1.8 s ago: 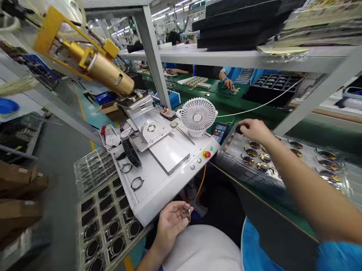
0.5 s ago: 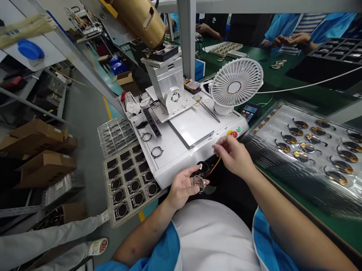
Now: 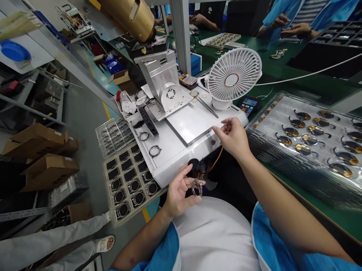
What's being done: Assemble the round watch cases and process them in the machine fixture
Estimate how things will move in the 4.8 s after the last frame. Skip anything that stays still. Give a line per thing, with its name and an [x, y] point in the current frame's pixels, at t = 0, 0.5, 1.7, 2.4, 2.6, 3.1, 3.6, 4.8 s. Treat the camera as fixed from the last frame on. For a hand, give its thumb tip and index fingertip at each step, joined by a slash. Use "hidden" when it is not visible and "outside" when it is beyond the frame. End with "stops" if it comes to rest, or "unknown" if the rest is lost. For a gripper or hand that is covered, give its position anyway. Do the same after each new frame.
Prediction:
round metal watch case: [197, 188] [210, 191] [201, 180] [199, 181] [200, 181] [192, 173] [194, 174] hidden
round black watch display with flex cable: [194, 165] [212, 163] [201, 179] [200, 180] [200, 180] [192, 173] [194, 174] hidden
left hand: [201, 200]/[191, 165] [216, 205]/[209, 170] [202, 193]/[195, 171] [202, 193]/[195, 171] [203, 191]/[196, 172] [192, 180]/[189, 165] [201, 184]/[190, 163] [163, 186]/[161, 178]
right hand: [211, 129]/[220, 126] [209, 161]/[208, 163] [199, 183]/[210, 177] [194, 183]/[205, 176] [196, 181]/[207, 183] [194, 152]/[203, 151] [197, 156]/[208, 158] unknown

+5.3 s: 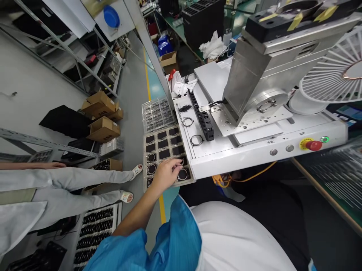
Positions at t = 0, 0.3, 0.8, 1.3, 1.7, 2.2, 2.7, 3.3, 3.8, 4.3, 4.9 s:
round metal watch case: [297, 8] [297, 8] [296, 5] outside outside [314, 163] [291, 159] [301, 170] [280, 183] [252, 179] [282, 204]
round black watch display with flex cable: hidden hidden hidden hidden hidden hidden hidden hidden hidden outside [330, 174]
round metal watch case: [178, 166] [174, 159] [181, 128] outside outside outside outside outside outside hidden hidden
left hand: [181, 166]/[184, 162] [179, 160]/[177, 155] [185, 128]/[182, 123] outside outside/[300, 17] [312, 72]/[308, 9] [281, 107]/[290, 54] [273, 199]/[276, 185] [294, 196]/[283, 176] [266, 185]/[255, 172] [295, 225]/[292, 182]

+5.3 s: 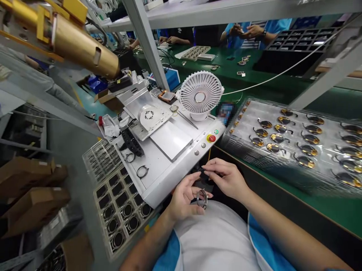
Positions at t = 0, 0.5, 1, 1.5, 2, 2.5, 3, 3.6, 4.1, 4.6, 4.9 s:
round metal watch case: [202, 199] [188, 191] [199, 198] [203, 201] [192, 190] [193, 191] [192, 192] [190, 192] [174, 189] [180, 185] [183, 184]
round black watch display with flex cable: [205, 177] [192, 173] [190, 169] [203, 173] [202, 185] [193, 190] [192, 191] [190, 192] [174, 189] [180, 185] [183, 184]
left hand: [203, 216]/[199, 173] [188, 198]/[191, 173] [207, 209]/[190, 175] [209, 215]/[203, 180] [195, 202]/[189, 181] [196, 203]/[188, 181] [196, 204]/[186, 182] [198, 204]/[188, 184] [184, 199]/[176, 182] [190, 194]/[175, 174] [188, 190]/[179, 173]
right hand: [207, 171]/[201, 171] [190, 141]/[196, 142] [190, 169]/[190, 166] [197, 177]/[200, 173] [197, 186]/[204, 187] [189, 193]/[200, 186] [187, 194]/[198, 184] [183, 194]/[197, 192] [186, 145]/[196, 145] [181, 159]/[192, 159] [178, 188]/[188, 188]

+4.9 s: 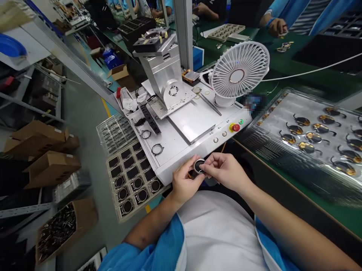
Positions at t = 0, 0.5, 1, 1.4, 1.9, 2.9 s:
round metal watch case: [200, 166] [219, 172] outside hidden hidden hidden
round black watch display with flex cable: [200, 166] [219, 172] outside hidden hidden hidden
left hand: [202, 173]/[197, 155] [217, 182]/[211, 160] [222, 184]/[219, 180] [216, 183]/[210, 179] [214, 180]/[208, 178] [208, 177]/[207, 176]
right hand: [197, 168]/[205, 170] [223, 173]/[226, 171] outside outside outside outside

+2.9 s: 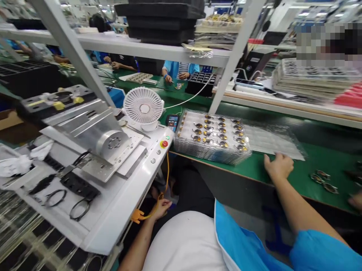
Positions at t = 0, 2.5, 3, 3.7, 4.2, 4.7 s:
round metal watch case: [57, 96] [57, 96] [57, 96] [91, 101] [97, 82] [174, 145]
round metal watch case: hidden outside outside hidden [24, 91] [24, 89]
left hand: [173, 201]/[172, 201] outside outside outside [64, 90]/[52, 109] [86, 129]/[76, 105]

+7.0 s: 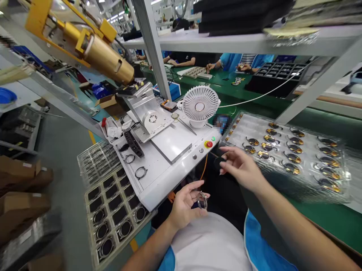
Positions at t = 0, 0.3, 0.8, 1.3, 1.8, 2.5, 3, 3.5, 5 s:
round metal watch case: [202, 202] [201, 208] [191, 201] [188, 209] [202, 207] [196, 205] [190, 206] [193, 207] [198, 210]
round black watch display with flex cable: [219, 162] [201, 183] [193, 182] [184, 183] [193, 177] [198, 182] [203, 191] [202, 193] [200, 205]
left hand: [208, 217]/[202, 185] [205, 227]/[200, 185] [192, 210]/[194, 182] [191, 225]/[183, 183] [208, 222]/[197, 184] [202, 223]/[194, 189] [192, 225]/[186, 192] [199, 227]/[189, 196] [204, 227]/[195, 198]
right hand: [222, 162]/[220, 149] [202, 181]/[196, 175] [198, 171]/[201, 174] [191, 145]/[199, 144] [193, 176]/[191, 173] [197, 182]/[203, 184] [204, 191]/[208, 193] [203, 195]/[209, 197] [197, 211]/[204, 201]

